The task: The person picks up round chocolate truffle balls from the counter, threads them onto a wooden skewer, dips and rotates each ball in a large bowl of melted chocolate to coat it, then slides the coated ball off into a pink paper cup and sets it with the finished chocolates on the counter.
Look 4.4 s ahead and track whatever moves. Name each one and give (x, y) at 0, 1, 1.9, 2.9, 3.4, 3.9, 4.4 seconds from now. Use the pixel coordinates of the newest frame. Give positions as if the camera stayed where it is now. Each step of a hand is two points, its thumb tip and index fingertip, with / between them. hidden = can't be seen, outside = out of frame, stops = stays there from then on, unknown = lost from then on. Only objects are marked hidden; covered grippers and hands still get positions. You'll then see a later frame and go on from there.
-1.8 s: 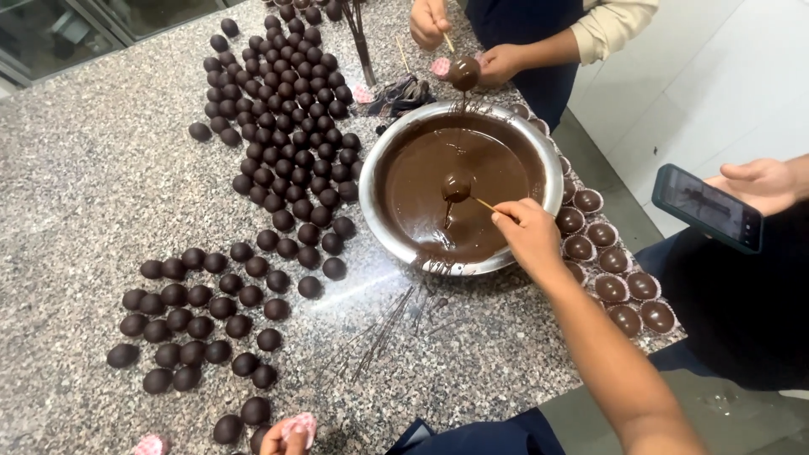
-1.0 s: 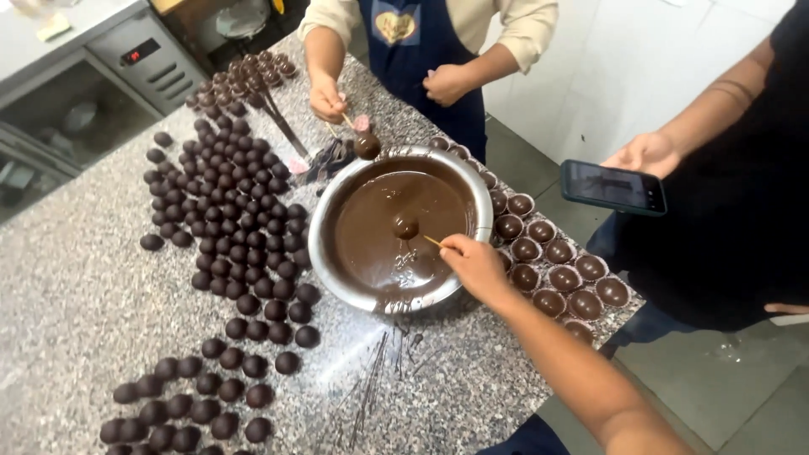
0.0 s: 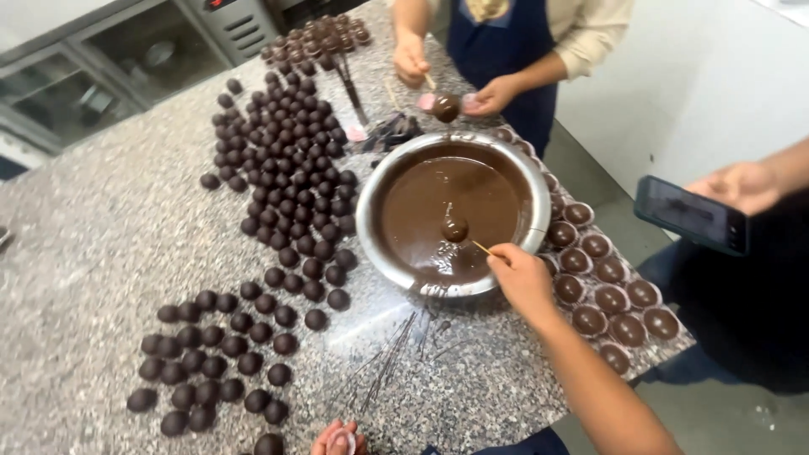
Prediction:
wooden skewer: (482, 248) (476, 257) (475, 264) (471, 264) (473, 264) (470, 270) (469, 272)
chocolate-coated truffle ball: (454, 229) (449, 238) (448, 245) (444, 248) (446, 245) (443, 252) (441, 255)
right hand: (489, 258)/(489, 251) (486, 264)/(488, 260) (484, 272)/(487, 268) (484, 272)/(488, 268) (482, 273)/(485, 269) (481, 278)/(483, 274) (479, 280)/(483, 275)

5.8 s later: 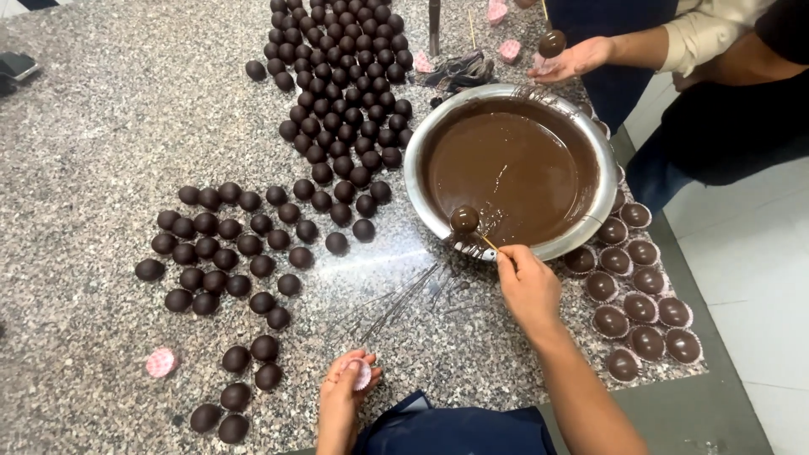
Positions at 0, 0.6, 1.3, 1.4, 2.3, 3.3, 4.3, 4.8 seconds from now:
wooden skewer: (489, 244) (458, 279) (405, 344) (401, 349) (249, 443) outside outside outside
chocolate-coated truffle ball: (465, 219) (427, 260) (370, 338) (367, 342) outside outside outside outside
pink paper cup: (359, 374) (381, 322) (375, 341) (372, 345) outside outside outside outside
left hand: (353, 361)/(363, 352) (363, 315)/(383, 308) (341, 330)/(372, 318) (339, 336)/(368, 323) outside outside outside outside
right hand: (500, 254)/(504, 250) (472, 288)/(473, 281) (418, 350)/(417, 342) (414, 355)/(414, 348) (262, 448)/(264, 441) outside outside outside

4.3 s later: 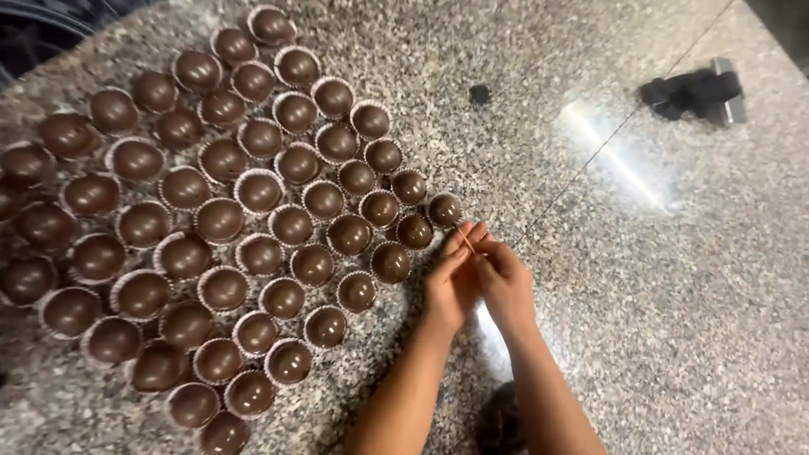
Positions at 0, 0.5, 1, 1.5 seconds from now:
left hand: (457, 250)/(470, 224) (446, 243)/(457, 214) stops
right hand: (481, 259)/(477, 251) (476, 258)/(475, 248) (482, 266)/(485, 260) (485, 270)/(488, 267)

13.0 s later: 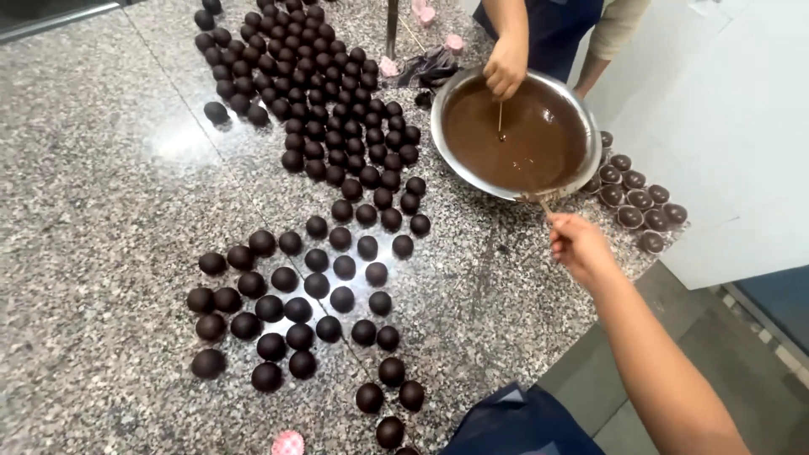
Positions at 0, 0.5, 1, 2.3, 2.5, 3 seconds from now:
wooden skewer: (546, 209) (232, 450) outside (429, 371) (425, 372) (416, 375)
right hand: (556, 226)/(547, 220) (273, 442)/(268, 441) outside (458, 371)/(452, 367) (450, 373)/(444, 368) (437, 375)/(431, 373)

